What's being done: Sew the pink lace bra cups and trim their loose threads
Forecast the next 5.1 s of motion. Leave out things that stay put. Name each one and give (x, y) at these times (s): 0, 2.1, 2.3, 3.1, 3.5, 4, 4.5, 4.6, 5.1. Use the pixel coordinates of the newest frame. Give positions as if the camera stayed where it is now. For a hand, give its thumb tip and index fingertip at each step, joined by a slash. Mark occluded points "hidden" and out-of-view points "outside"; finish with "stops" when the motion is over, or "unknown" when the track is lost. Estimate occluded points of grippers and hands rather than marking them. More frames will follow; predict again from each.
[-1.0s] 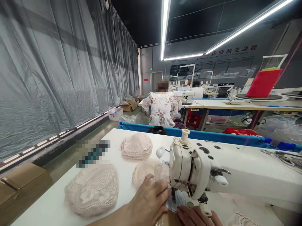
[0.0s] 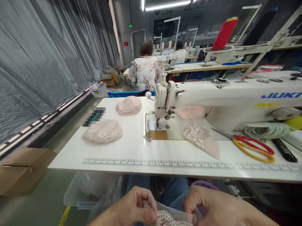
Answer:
pink lace bra cup: (170, 219) hidden hidden (153, 212) (152, 210) (153, 212) (148, 210) stops
pink lace bra cup: (201, 137) (204, 159) (206, 160) (162, 207) (161, 209) (161, 218) (153, 219) (152, 219) (148, 219)
right hand: outside (194, 140)/(183, 136) (196, 143)/(184, 139) unknown

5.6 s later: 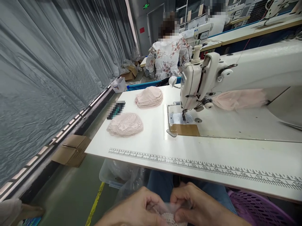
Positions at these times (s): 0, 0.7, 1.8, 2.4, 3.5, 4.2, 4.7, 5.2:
pink lace bra cup: (167, 217) (169, 220) outside (170, 219) (172, 214) (175, 206) (175, 211) (170, 217)
pink lace bra cup: (170, 218) (173, 221) outside (175, 221) (176, 216) (179, 208) (179, 213) (174, 217)
left hand: outside/(169, 222) outside/(171, 220) outside outside/(158, 225) outside/(137, 224) (164, 225)/(145, 223) outside outside
right hand: (180, 221)/(174, 216) (174, 218)/(179, 225) outside outside/(182, 222) (182, 212)/(172, 214) (181, 195)/(172, 203) (181, 191)/(175, 204) (181, 195)/(182, 213)

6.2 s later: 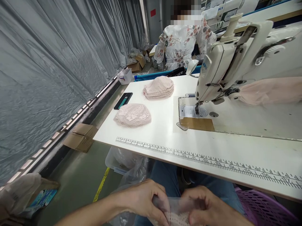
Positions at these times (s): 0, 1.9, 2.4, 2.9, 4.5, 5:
pink lace bra cup: (176, 215) (172, 204) (172, 204) (172, 209) (174, 210) (170, 211)
pink lace bra cup: (179, 217) (175, 205) (175, 205) (176, 210) (177, 211) (173, 211)
left hand: outside/(167, 221) (169, 214)/(162, 199) (170, 217)/(168, 204) (166, 208)/(166, 208) (171, 221)/(173, 213) (166, 218)/(172, 212)

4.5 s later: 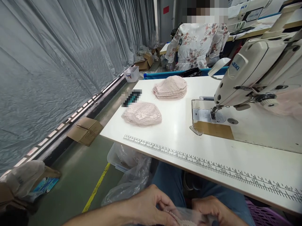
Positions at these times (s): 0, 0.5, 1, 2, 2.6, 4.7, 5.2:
pink lace bra cup: (185, 220) (181, 220) (184, 221) (184, 221) (180, 220) (197, 204) (223, 162)
pink lace bra cup: (188, 221) (185, 222) (186, 224) (184, 224) (179, 225) (207, 194) (266, 180)
left hand: outside/(183, 222) outside/(181, 221) outside/(181, 223) outside/(181, 225) (178, 225)/(172, 216) (215, 207)/(190, 198) (275, 152)/(232, 145)

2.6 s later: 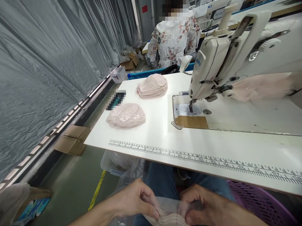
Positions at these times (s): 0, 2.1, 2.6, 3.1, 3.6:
pink lace bra cup: (168, 215) (173, 199) (190, 155) (209, 120) (189, 139)
pink lace bra cup: (171, 218) (193, 183) (237, 160) (291, 132) (291, 132)
left hand: (164, 221)/(161, 213) (184, 200)/(171, 194) (225, 140)/(199, 137) (189, 119)/(185, 121) (186, 154)/(183, 160)
right hand: (188, 225)/(182, 225) (214, 176)/(206, 184) unknown

